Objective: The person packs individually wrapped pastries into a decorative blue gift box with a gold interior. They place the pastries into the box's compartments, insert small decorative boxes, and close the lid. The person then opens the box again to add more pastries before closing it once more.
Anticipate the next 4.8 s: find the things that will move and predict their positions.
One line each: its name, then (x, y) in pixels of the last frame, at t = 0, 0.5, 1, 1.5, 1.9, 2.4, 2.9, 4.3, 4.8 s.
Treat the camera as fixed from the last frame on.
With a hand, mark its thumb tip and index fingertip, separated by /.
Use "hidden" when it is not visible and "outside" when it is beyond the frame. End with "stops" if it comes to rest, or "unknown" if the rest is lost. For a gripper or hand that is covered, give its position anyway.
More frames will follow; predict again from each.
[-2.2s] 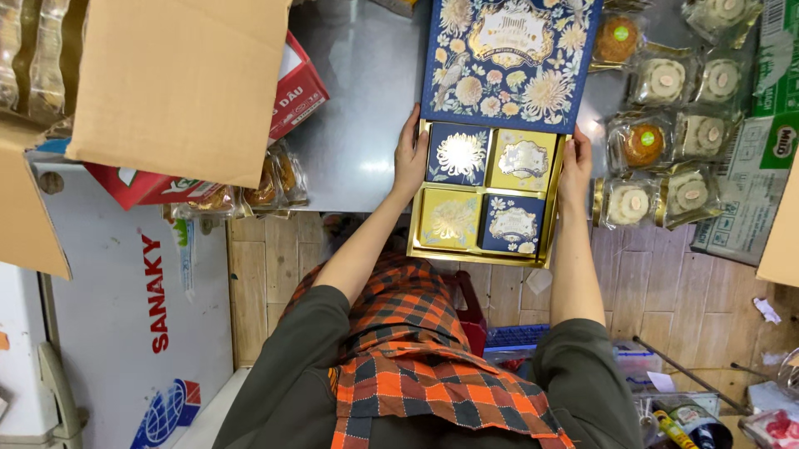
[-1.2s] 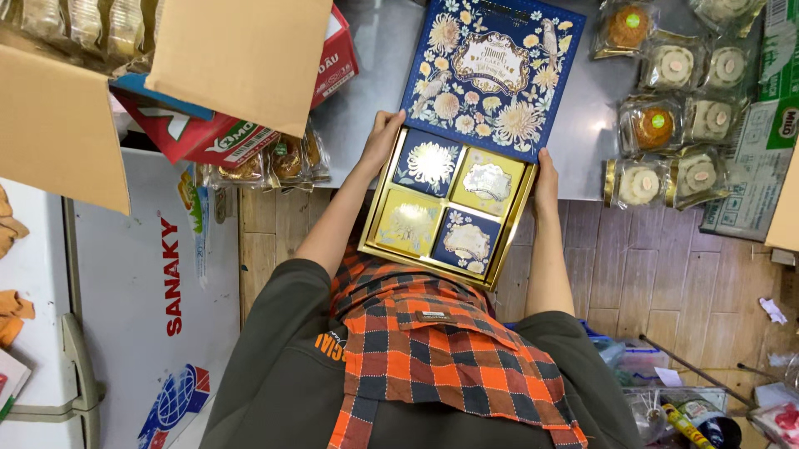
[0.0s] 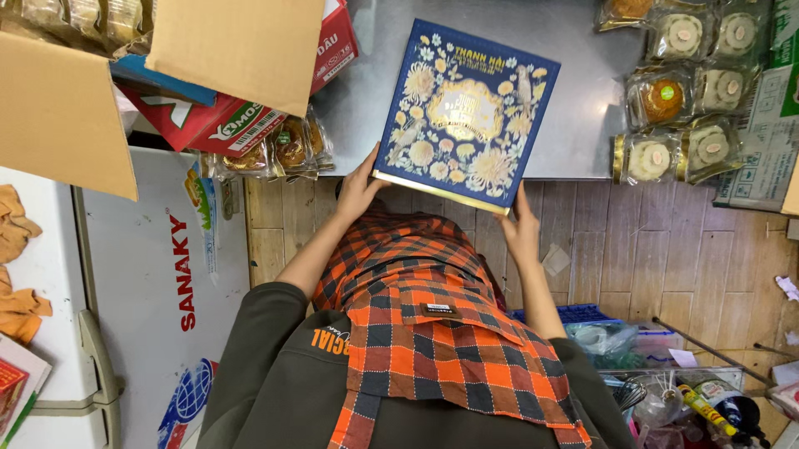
blue floral gift box: (467, 115) (471, 97) (475, 89) (496, 98) (500, 107) (431, 111) (453, 117) outside outside
left hand: (387, 181)/(377, 142) (392, 162)/(384, 130) (396, 72)/(387, 43) (407, 134)/(394, 121) (434, 114)/(427, 91) (384, 165)/(359, 154) (402, 186)/(384, 172) (448, 106)/(457, 90) (471, 118)/(476, 106)
right hand: (496, 214)/(522, 180) (514, 195)/(531, 162) (491, 178)/(519, 161) (517, 178)/(540, 169) (534, 162)/(559, 151) (483, 172)/(471, 173) (505, 186)/(500, 177) (581, 0)/outside outside

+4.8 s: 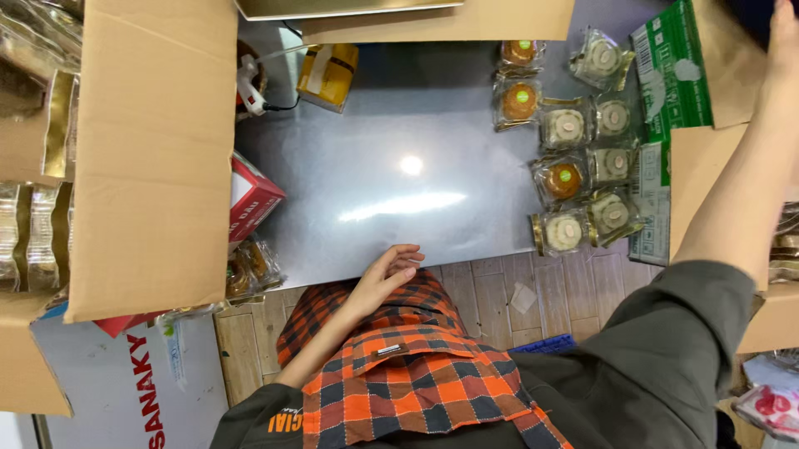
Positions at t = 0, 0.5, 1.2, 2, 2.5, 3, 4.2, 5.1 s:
blue floral gift box: (755, 19) (734, 111) (395, 233) (432, 225) (442, 171) (431, 170) (431, 178) (415, 180)
left hand: (413, 270)/(418, 250) (408, 264)/(416, 240) (328, 302)/(310, 227) (380, 296)/(354, 246) (365, 242)/(350, 203) (379, 264)/(384, 225) (371, 246)/(355, 209) (352, 238)/(337, 223)
right hand: (729, 63)/(753, 38) (710, 203)/(729, 204) (436, 309)/(461, 273) (486, 224)/(502, 199) (469, 264)/(502, 237) (343, 122)/(344, 90) (406, 164)/(407, 140) (477, 234)/(487, 226)

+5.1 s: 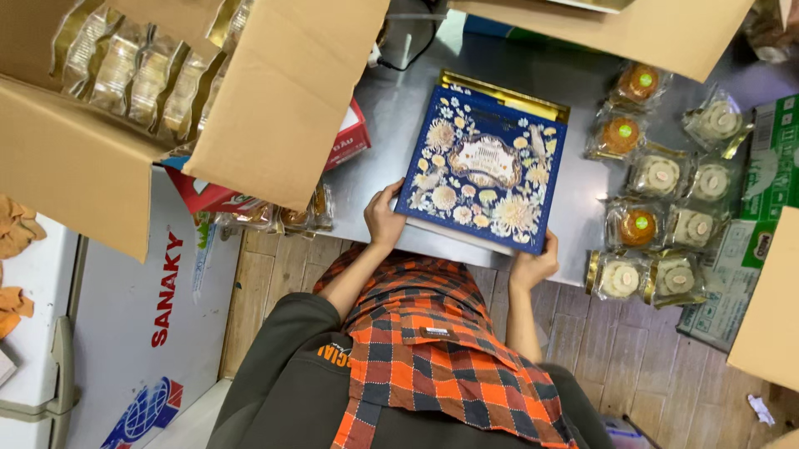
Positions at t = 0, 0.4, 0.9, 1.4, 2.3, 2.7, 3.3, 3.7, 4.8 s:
blue floral gift box: (484, 162) (481, 161) (497, 125) (490, 130) (462, 158) (458, 160) (451, 180) stops
wrapped brown mooncake with green sticker: (621, 133) (621, 133) (621, 133) (621, 133) (621, 133) (621, 133) (621, 133) (621, 133) (450, 95)
left hand: (408, 198)/(399, 179) (401, 219)/(407, 184) (462, 197)/(488, 179) (465, 207)/(479, 194) (415, 249)/(420, 231) (403, 120)/(401, 115) (394, 153)/(382, 153) (389, 148)/(376, 158) (405, 215)/(390, 183)
right hand: (529, 231)/(542, 227) (504, 256)/(507, 253) (472, 225)/(476, 220) (471, 196)/(466, 187) (461, 291)/(451, 283) (527, 164)/(534, 154) (515, 191)/(523, 164) (522, 186)/(530, 163) (467, 75)/(475, 74)

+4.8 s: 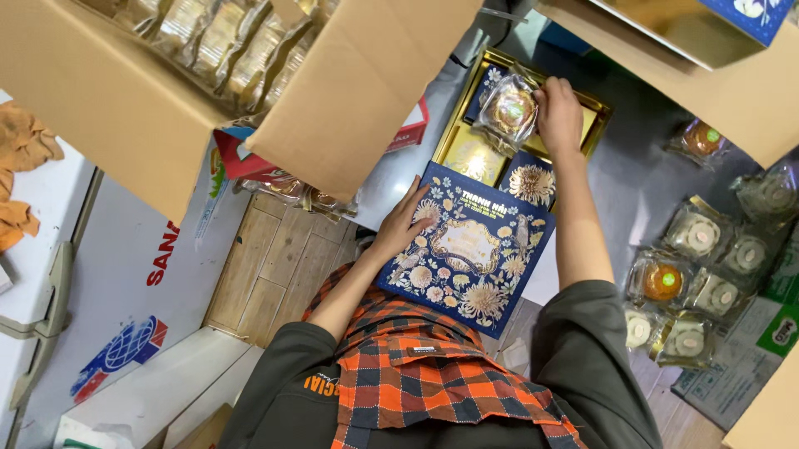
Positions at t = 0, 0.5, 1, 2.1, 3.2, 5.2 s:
blue floral gift box: (489, 200) (486, 200) (495, 200) (500, 194) (513, 225) (528, 226)
wrapped white mooncake: (695, 233) (695, 233) (673, 204) (585, 136) stops
wrapped brown mooncake with green sticker: (662, 282) (662, 282) (662, 282) (659, 268) (679, 272) (679, 272)
left hand: (434, 221)/(427, 185) (431, 223)/(424, 187) (433, 223)/(427, 186) (429, 217)/(422, 179) (451, 223)/(444, 185) (451, 225)/(442, 188)
right hand: (534, 92)/(542, 92) (635, 180)/(694, 173) (654, 216)/(687, 219) (619, 243)/(678, 232) (614, 310)/(650, 306) outside

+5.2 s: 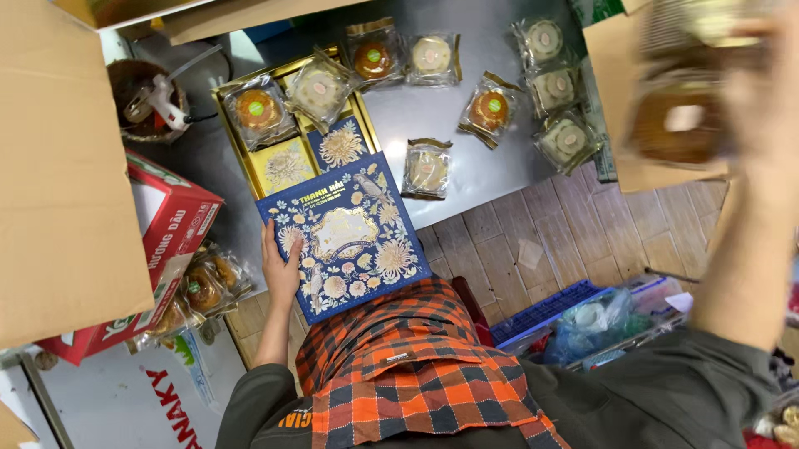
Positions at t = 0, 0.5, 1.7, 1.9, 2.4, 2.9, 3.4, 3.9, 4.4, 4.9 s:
small stack of wrapped mooncakes: (687, 87) outside outside stops
wrapped brown mooncake: hidden hidden hidden hidden hidden (737, 87) (496, 13) outside stops
bunch of gold-wrapped mooncakes: hidden hidden hidden hidden hidden hidden hidden hidden (736, 104) (752, 105)
left hand: (299, 238)/(269, 219) (290, 245)/(261, 224) (437, 238)/(440, 213) (435, 241)/(442, 216) (433, 234)/(443, 213) (449, 239)/(462, 219) (425, 232)/(429, 211) (520, 197)/(531, 187) (622, 221)/(643, 215) (625, 221)/(642, 213)
right hand: (675, 62)/(692, 40) (457, 12)/outside (761, 127)/outside (752, 121)/outside unknown

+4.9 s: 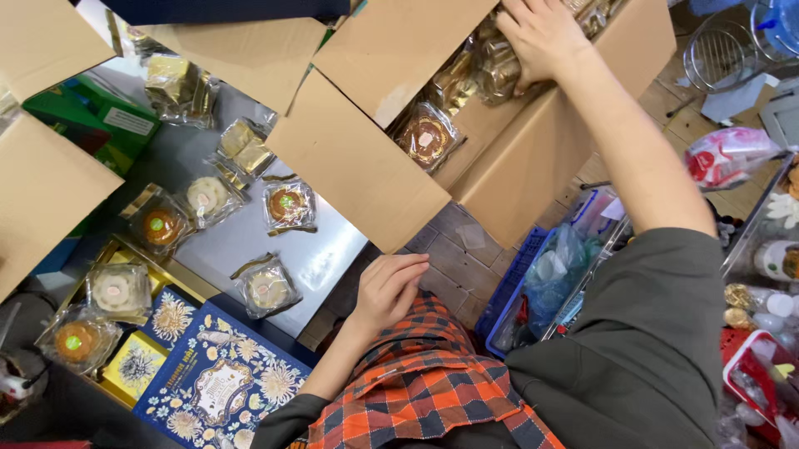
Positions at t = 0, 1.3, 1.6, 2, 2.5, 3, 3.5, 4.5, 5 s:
wrapped brown mooncake with green sticker: (288, 205) (277, 200) (265, 200) stops
wrapped white mooncake: (267, 287) (267, 287) (267, 287) (267, 287) (267, 287) (267, 287) (267, 287) (247, 273) (240, 292)
wrapped white mooncake: (208, 197) (208, 197) (229, 182) (317, 226) (316, 235) stops
wrapped brown mooncake with pink sticker: (245, 147) (245, 147) (245, 147) (245, 147) (239, 142) (228, 187) (218, 193) (190, 211) (190, 211)
bunch of gold-wrapped mooncakes: (506, 56) hidden (506, 179) (390, 284) (402, 282) (379, 260) (241, 169) (215, 123) (188, 149)
left hand: (418, 273)/(421, 265) (278, 214)/(269, 193) (263, 197)/(224, 158) (338, 233)/(306, 197) (272, 155)/(252, 119) (220, 187)/(225, 183) (229, 176)/(217, 161) (278, 268)/(255, 256) (302, 265)/(286, 243)

